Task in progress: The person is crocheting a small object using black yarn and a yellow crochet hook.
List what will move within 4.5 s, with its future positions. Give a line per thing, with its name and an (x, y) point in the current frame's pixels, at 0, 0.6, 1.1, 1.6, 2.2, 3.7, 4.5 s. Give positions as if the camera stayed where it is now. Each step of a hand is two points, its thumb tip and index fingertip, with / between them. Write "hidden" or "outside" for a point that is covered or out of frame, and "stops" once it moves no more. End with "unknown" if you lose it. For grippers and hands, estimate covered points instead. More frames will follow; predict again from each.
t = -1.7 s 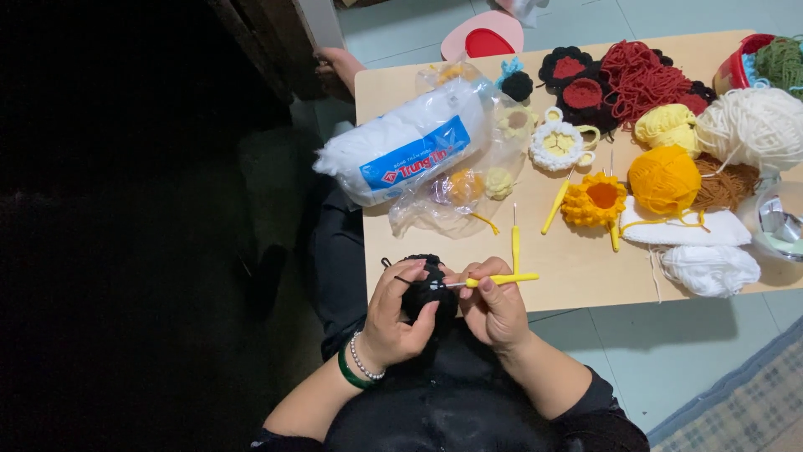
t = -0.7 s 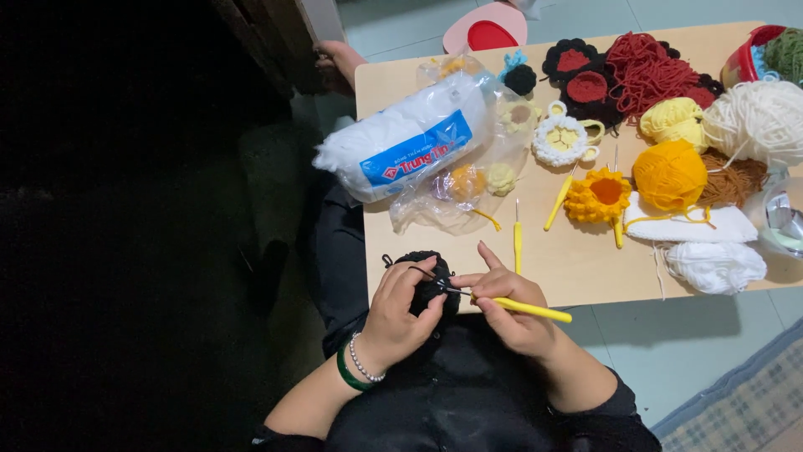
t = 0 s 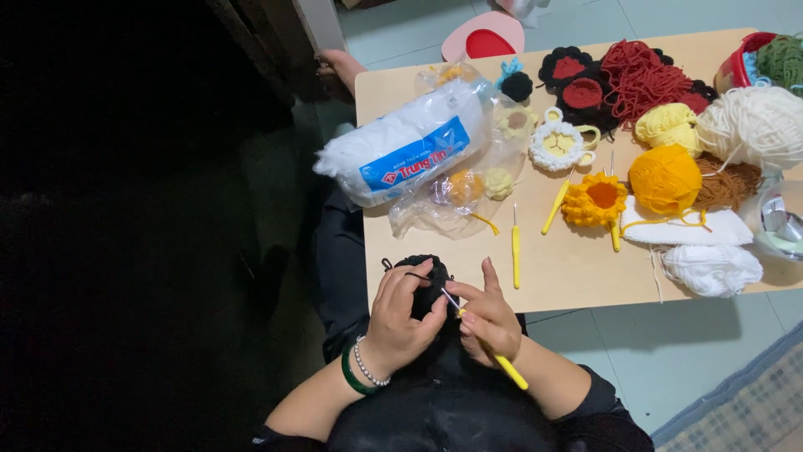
yellow crochet hook: (492, 352) (476, 343) (469, 340) (472, 337) (494, 333) (513, 337) (520, 323)
small black crochet piece: (429, 295) (440, 293) (442, 293) (444, 293) (435, 299) (438, 317) (433, 311)
left hand: (444, 293)/(432, 261) (445, 304)/(434, 275) (444, 308)/(437, 257) (451, 305)/(438, 261) (437, 302)/(435, 257) (424, 323)/(453, 292) (427, 318)/(446, 279)
right hand: (462, 327)/(459, 323) (445, 319)/(454, 325) (442, 318)/(447, 327) (441, 315)/(446, 327) (458, 319)/(458, 323) (480, 332)/(475, 337) (493, 321)/(485, 314)

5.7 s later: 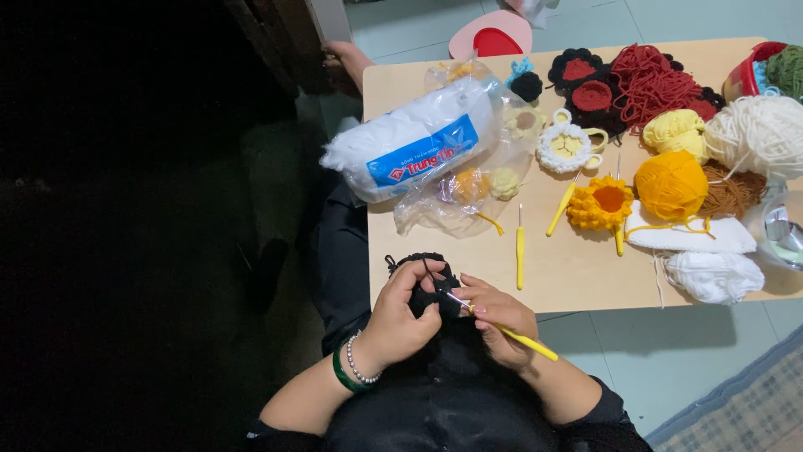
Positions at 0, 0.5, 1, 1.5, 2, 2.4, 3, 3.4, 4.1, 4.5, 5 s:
yellow crochet hook: (507, 330) (503, 313) (498, 296) (505, 298) (517, 301) (507, 293) (524, 313) (526, 327) (524, 316) (524, 320) (512, 342)
left hand: (433, 306)/(442, 267) (445, 308)/(433, 248) (448, 308)/(430, 246) (450, 308)/(434, 254) (452, 311)/(439, 259) (443, 308)/(441, 262) (446, 307)/(441, 261) (447, 306)/(439, 264) (441, 310)/(437, 263) (442, 310)/(440, 265) (449, 313)/(440, 266)
right hand: (479, 323)/(473, 314) (481, 307)/(473, 297) (490, 295)/(479, 289) (499, 298)/(487, 296) (501, 301)/(492, 302) (495, 297)/(486, 292) (502, 313)/(490, 311) (492, 322)/(481, 316) (494, 311)/(489, 305) (489, 315)/(484, 309) (474, 325)/(471, 320)

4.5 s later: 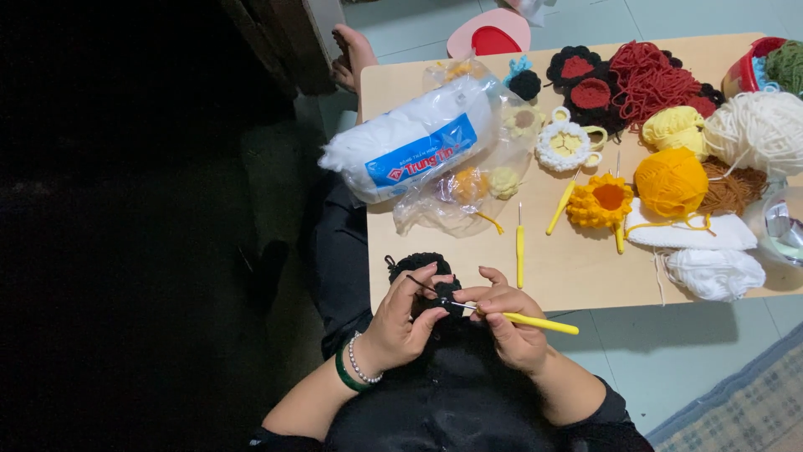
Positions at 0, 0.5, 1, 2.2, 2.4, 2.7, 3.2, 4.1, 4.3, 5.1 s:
yellow crochet hook: (522, 319) (510, 342) (501, 348) (510, 343) (515, 335) (519, 318) (521, 332) (509, 328) (505, 302) (519, 313)
small black crochet piece: (443, 299) (442, 299) (444, 297) (445, 311) (445, 315) (450, 319) (450, 322) (448, 312) (447, 305) (440, 300)
left hand: (440, 310)/(437, 265) (447, 312)/(438, 266) (449, 316)/(427, 267) (436, 318)/(440, 257) (434, 320)/(444, 262) (437, 320)/(450, 267) (437, 324)/(454, 274) (441, 322)/(446, 260) (444, 310)/(425, 243) (449, 311)/(409, 236)
right hand: (487, 314)/(482, 308) (472, 325)/(469, 320) (471, 335)/(469, 328) (478, 338)/(471, 330) (483, 334)/(478, 326) (499, 317)/(487, 314) (494, 328)/(483, 324) (484, 325)/(481, 318) (494, 299)/(485, 295) (495, 308)/(486, 305)

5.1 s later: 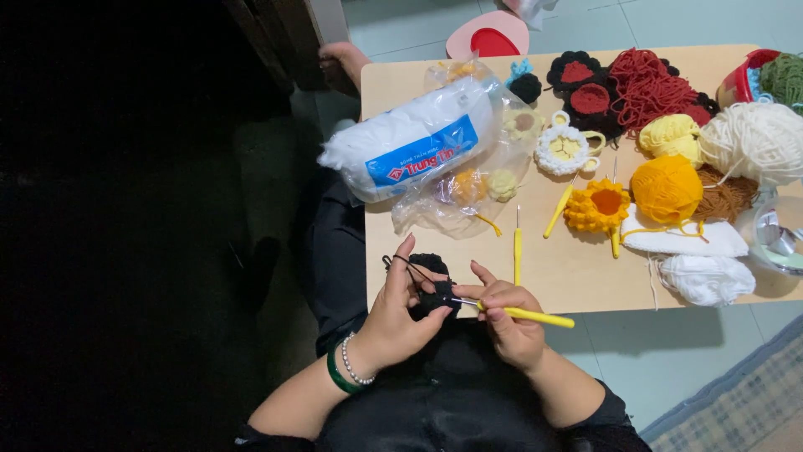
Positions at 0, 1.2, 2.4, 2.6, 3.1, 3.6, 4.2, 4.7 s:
yellow crochet hook: (517, 313) (491, 347) (501, 298) (496, 291) (496, 290) (486, 288) (518, 264) (516, 260)
small black crochet piece: (438, 300) (443, 299) (441, 310) (442, 303) (438, 301) (437, 292) (466, 283) (465, 284)
left hand: (446, 310)/(408, 235) (442, 313)/(408, 242) (435, 312)/(434, 249) (434, 304)/(427, 242) (427, 283)/(422, 245) (428, 267)/(416, 222) (440, 291)/(440, 284) (454, 295)/(447, 269)
right hand: (493, 308)/(484, 305) (462, 334)/(461, 328) (483, 299)/(475, 299) (485, 288)/(477, 288) (484, 289)/(479, 288) (471, 283)/(466, 282) (502, 263)/(499, 263) (494, 263)/(491, 265)

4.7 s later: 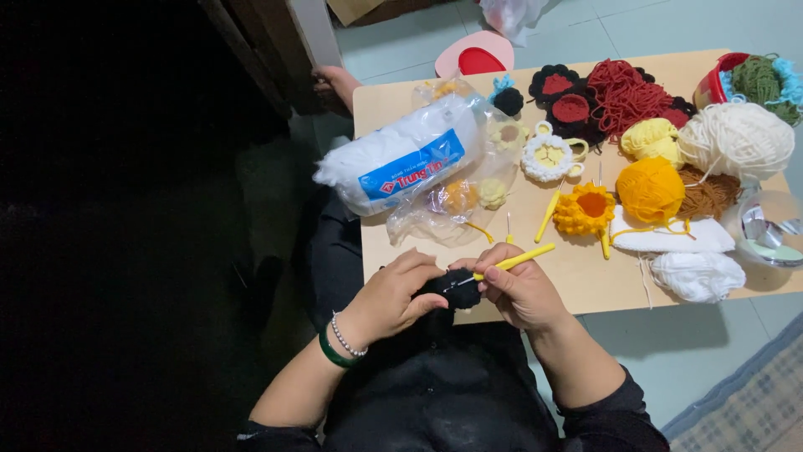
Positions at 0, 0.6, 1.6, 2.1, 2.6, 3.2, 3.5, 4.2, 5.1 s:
yellow crochet hook: (508, 264) (520, 247) (524, 244) (515, 264) (500, 291) (503, 295) (509, 302) (515, 309) (520, 316)
small black crochet piece: (459, 289) (472, 275) (473, 274) (461, 282) (443, 282) (443, 295) (445, 303) (440, 323) (435, 335)
left hand: (449, 300)/(442, 276) (419, 285)/(433, 297) (405, 295)/(424, 301) (433, 285)/(441, 286) (456, 294)/(443, 259) (453, 304)/(447, 264) (455, 316)/(452, 271) (447, 334)/(458, 289) (435, 345)/(458, 313)
right hand: (487, 268)/(484, 269) (499, 253)/(497, 252) (499, 253)/(496, 252) (483, 273)/(479, 274) (474, 287)/(470, 285) (482, 296)/(477, 292) (488, 306)/(482, 300) (493, 321)/(483, 320) (490, 334)/(480, 333)

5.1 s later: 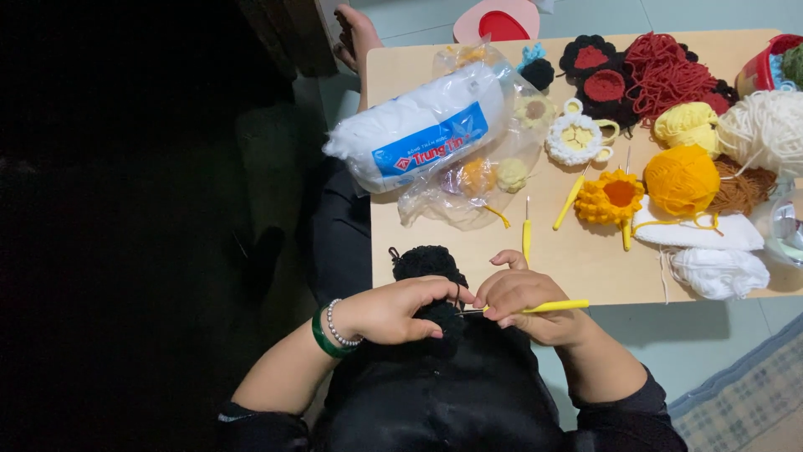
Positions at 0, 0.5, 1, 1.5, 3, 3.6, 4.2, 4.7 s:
yellow crochet hook: (532, 309) (519, 287) (508, 271) (504, 272) (490, 263) (492, 306) (495, 276) (508, 298)
small black crochet piece: (442, 323) (443, 315) (446, 290) (445, 280) (448, 282) (436, 269) (441, 274) (438, 279)
left hand: (442, 334)/(467, 302) (440, 329)/(460, 308) (457, 307)/(462, 266) (462, 299)/(460, 252) (447, 286)/(438, 245) (452, 283)/(412, 236) (453, 289)/(426, 238) (445, 290)/(419, 240)
right hand: (500, 325)/(489, 323) (492, 309)/(485, 309) (489, 278)/(482, 281) (477, 275)/(474, 277) (489, 259)/(479, 263) (464, 299)/(467, 295) (490, 274)/(485, 268) (487, 298)/(487, 291)

